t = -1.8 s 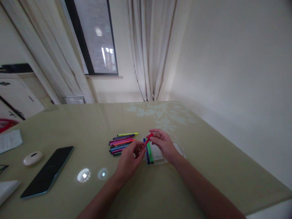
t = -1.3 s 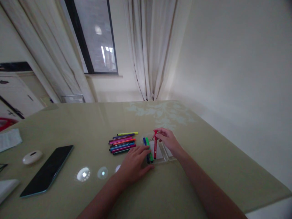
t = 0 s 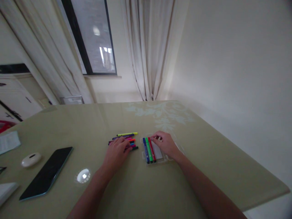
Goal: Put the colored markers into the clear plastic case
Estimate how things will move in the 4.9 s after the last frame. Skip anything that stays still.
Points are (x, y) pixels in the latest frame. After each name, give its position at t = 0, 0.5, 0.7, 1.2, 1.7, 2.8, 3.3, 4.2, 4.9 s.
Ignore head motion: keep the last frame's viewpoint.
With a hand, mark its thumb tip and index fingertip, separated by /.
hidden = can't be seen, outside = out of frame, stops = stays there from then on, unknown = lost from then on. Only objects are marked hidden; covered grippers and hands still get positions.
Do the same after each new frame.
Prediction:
dark green marker: (132, 149) (138, 148) (141, 148) (150, 143) (157, 141) (155, 150) stops
magenta marker: (121, 150) (121, 150) (121, 150) (121, 150) (121, 150) (121, 150) (121, 150) (141, 143) (160, 146)
left hand: (130, 147)/(130, 148) (143, 147)/(139, 146) (145, 148)/(144, 144) (147, 153)/(149, 145) (152, 163)/(155, 152) (151, 163)/(158, 156) (151, 164)/(159, 156) (142, 145)/(141, 145) (153, 166)/(160, 156)
right hand: (152, 138)/(150, 139) (145, 142)/(144, 141) (148, 137)/(146, 136) (155, 131)/(154, 129) (158, 131)/(155, 127) (154, 142)/(150, 139) (153, 146)/(152, 141) (146, 143)/(145, 142) (158, 133)/(157, 132)

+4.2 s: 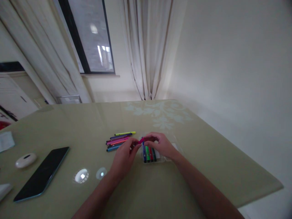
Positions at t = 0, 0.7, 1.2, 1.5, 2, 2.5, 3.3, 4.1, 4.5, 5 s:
clear plastic marker case: (161, 152) (160, 149) (159, 151) (159, 152) (159, 152) (160, 151) (154, 151) stops
magenta marker: (138, 142) (158, 145) (154, 147) (157, 145) (155, 150) (155, 150) (150, 146) stops
light blue marker: (114, 148) (114, 148) (114, 148) (114, 148) (114, 148) (114, 148) (141, 144) (155, 146) (154, 150) (152, 150)
left hand: (140, 144)/(139, 144) (152, 165)/(158, 155) (151, 164)/(157, 155) (150, 164)/(158, 153) (150, 164)/(157, 155) (139, 148)/(140, 147) (143, 146)/(142, 144) (149, 164)/(154, 150) (150, 165)/(156, 155) (139, 148)/(141, 144)
right hand: (144, 142)/(144, 141) (156, 132)/(155, 131) (152, 141)/(151, 137) (154, 133)/(155, 132) (151, 144)/(152, 138) (153, 142)/(152, 137) (142, 144)/(142, 142) (152, 136)/(151, 134) (152, 142)/(150, 137) (151, 140)/(151, 136)

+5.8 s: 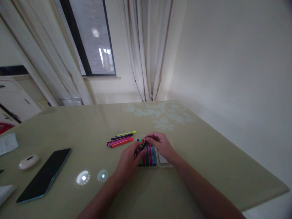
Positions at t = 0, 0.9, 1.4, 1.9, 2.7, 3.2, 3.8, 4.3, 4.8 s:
black marker: (141, 148) (156, 153) (155, 150) stops
orange marker: (122, 143) (122, 143) (122, 143) (124, 142) (149, 142) (159, 151) (157, 152) (152, 153) (152, 153)
pink-purple marker: (119, 142) (119, 142) (119, 142) (119, 142) (119, 142) (119, 142) (119, 142) (124, 141) (147, 147)
left hand: (145, 150)/(144, 146) (151, 168)/(153, 150) (153, 167)/(160, 159) (121, 142)/(122, 141) (147, 152)/(148, 149) (155, 167)/(161, 159) (155, 165)/(159, 158) (119, 142)/(118, 143) (146, 151)/(147, 150)
right hand: (145, 138)/(144, 139) (151, 138)/(150, 139) (153, 145)/(150, 141) (153, 138)/(152, 136) (152, 132)/(151, 129) (153, 138)/(153, 139) (155, 144)/(153, 140) (154, 137)/(153, 137) (147, 139)/(147, 139)

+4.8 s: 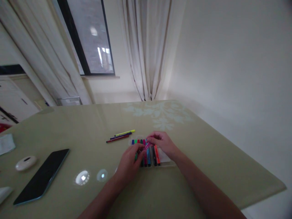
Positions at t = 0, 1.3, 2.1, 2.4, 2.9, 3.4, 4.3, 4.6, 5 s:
clear plastic marker case: (151, 153) (146, 154) (146, 154) (146, 154) (146, 154) (146, 154) (143, 155) stops
pink-purple marker: (146, 147) (155, 153) stops
brown marker: (117, 139) (117, 139) (117, 139) (121, 138) (121, 137) (143, 147) (156, 154) stops
left hand: (145, 151)/(146, 150) (153, 169)/(157, 161) (129, 142)/(131, 140) (117, 142)/(117, 139) (119, 139)/(119, 141) (142, 148)/(143, 149) (150, 169)/(148, 156) (150, 169)/(157, 157) (153, 169)/(157, 156)
right hand: (147, 139)/(147, 139) (151, 145)/(150, 141) (152, 145)/(152, 143) (153, 145)/(152, 143) (152, 137)/(151, 141) (145, 138)/(147, 136) (150, 140)/(151, 139) (152, 145)/(148, 141) (152, 145)/(150, 141)

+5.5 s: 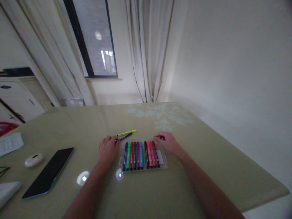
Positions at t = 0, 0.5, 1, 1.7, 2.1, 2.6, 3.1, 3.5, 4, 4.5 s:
dark purple marker: (124, 137) (150, 138) (150, 140) (154, 138) (163, 146) (160, 151) stops
yellow marker: (127, 133) (127, 133) (127, 133) (127, 133) (127, 133) (127, 133) (127, 133) (125, 134) (148, 136) (157, 138)
left hand: (117, 141)/(117, 140) (143, 148)/(143, 147) (145, 151)/(145, 148) (147, 152)/(148, 146) (153, 166)/(159, 156) (154, 169)/(161, 160) (121, 140)/(125, 132) (117, 140)/(118, 141) (135, 142)/(136, 139) (148, 155)/(151, 149)
right hand: (155, 138)/(154, 140) (149, 137)/(148, 139) (154, 133)/(151, 130) (154, 131)/(154, 133) (156, 136)/(154, 135) (156, 145)/(154, 141) (156, 138)/(154, 138) (155, 138)/(153, 138) (152, 133)/(150, 135) (158, 129)/(155, 125)

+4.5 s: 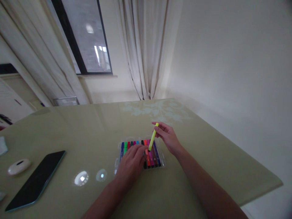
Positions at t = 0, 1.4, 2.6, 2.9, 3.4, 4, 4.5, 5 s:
clear plastic marker case: (141, 155) (140, 155) (138, 147) (138, 146) (137, 146) (141, 148) stops
yellow marker: (153, 137) (161, 152) (139, 141) stops
left hand: (145, 155)/(148, 148) (154, 168)/(163, 160) (122, 142)/(119, 143) (122, 138)/(122, 138) (128, 139)/(133, 134) (136, 147)/(138, 138) stops
right hand: (155, 128)/(152, 123) (154, 138)/(155, 140) (155, 145)/(154, 133) (154, 143)/(153, 131) (148, 137)/(148, 128) (148, 139)/(146, 130) (147, 141)/(146, 135) (147, 142)/(147, 137)

